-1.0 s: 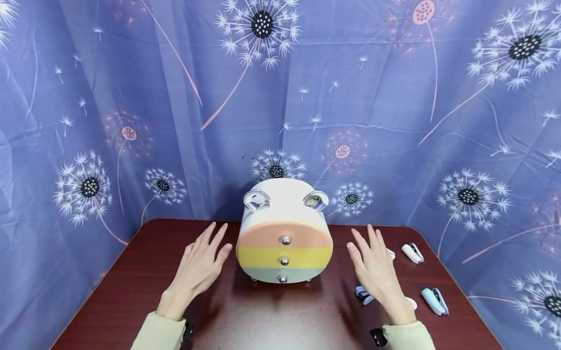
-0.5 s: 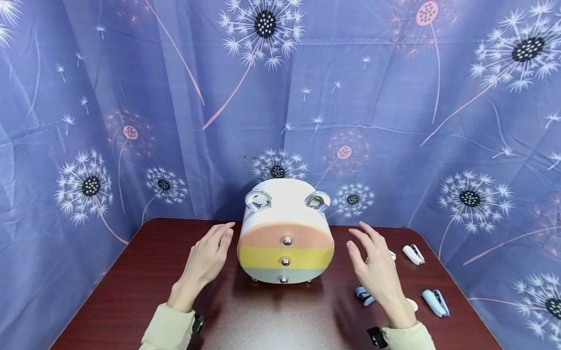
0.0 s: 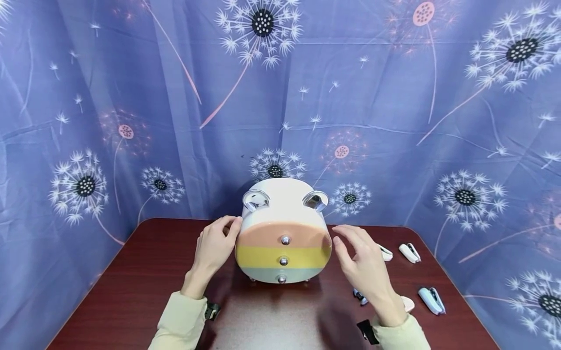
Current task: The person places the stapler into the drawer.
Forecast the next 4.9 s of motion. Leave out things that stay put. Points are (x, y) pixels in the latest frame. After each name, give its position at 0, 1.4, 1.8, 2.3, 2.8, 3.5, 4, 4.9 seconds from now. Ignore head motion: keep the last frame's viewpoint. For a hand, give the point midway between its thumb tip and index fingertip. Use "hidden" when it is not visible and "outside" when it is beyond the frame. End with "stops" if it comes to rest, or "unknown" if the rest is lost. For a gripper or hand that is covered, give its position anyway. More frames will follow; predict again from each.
peach drawer with silver knob: (284, 236) (283, 235) (283, 237) (284, 241) (285, 248) (286, 256) (286, 260) (286, 263)
right hand: (338, 234) (284, 243) (285, 244) (284, 252) (288, 263) (288, 273) (288, 280) (300, 290)

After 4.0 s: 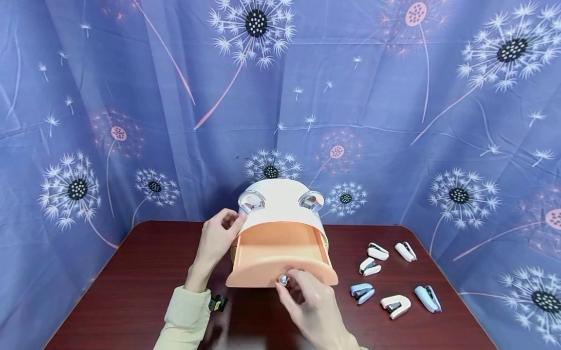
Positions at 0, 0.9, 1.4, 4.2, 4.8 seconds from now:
light blue mini stapler: (428, 298) (428, 298) (428, 298) (427, 287) (410, 258)
right hand: (284, 281) (296, 291) (337, 292) (429, 289) (411, 261)

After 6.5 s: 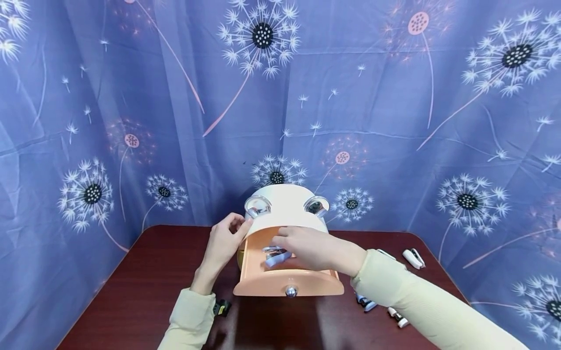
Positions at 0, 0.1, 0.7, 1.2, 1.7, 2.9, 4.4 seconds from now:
light blue mini stapler: (278, 257) (273, 256) (265, 258) stops
pale pink mini stapler: (398, 317) (398, 317) (398, 317) (398, 317) (398, 317) (398, 317) (408, 305)
right hand: (279, 257) (275, 257) (266, 258) (261, 256) (281, 246) (404, 270) (408, 308)

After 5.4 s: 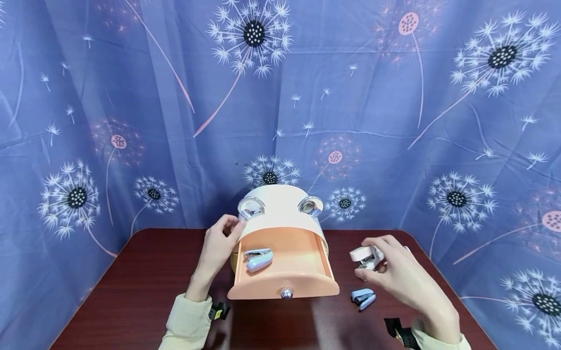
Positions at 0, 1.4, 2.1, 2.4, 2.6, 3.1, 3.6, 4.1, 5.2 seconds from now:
pale pink mini stapler: (366, 257) (285, 256) (279, 256) stops
right hand: (360, 260) (284, 258) (278, 257) (280, 252) (287, 248) (328, 245) (357, 259) (359, 279) (360, 298)

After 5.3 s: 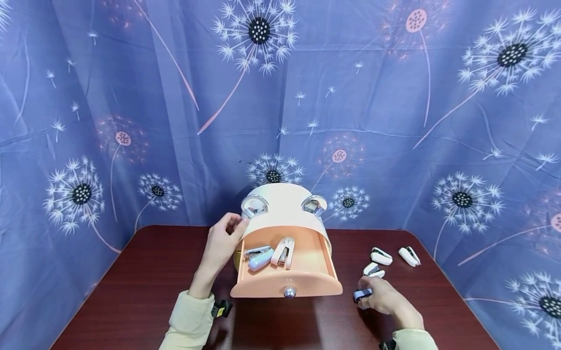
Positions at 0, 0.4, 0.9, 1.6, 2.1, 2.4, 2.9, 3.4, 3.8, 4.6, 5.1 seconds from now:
light blue mini stapler: (363, 295) (361, 295) (365, 286) (362, 252) (325, 247) (311, 253) (306, 256) stops
right hand: (362, 298) (363, 298) (367, 289) (358, 254) (323, 251) (308, 260) (303, 261) (301, 258) (305, 250) (296, 299) (290, 297)

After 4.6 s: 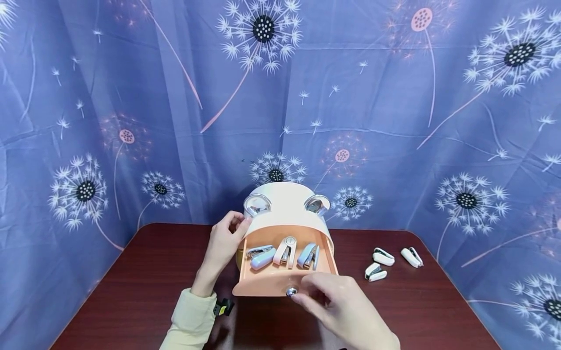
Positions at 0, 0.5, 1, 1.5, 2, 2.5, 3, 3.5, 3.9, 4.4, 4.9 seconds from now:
peach drawer with silver knob: (288, 269) (288, 269) (286, 263) (286, 248) (284, 241) stops
right hand: (299, 298) (293, 296) (288, 282) (287, 262) (287, 248) (287, 245) (287, 247) (288, 263) (284, 267) stops

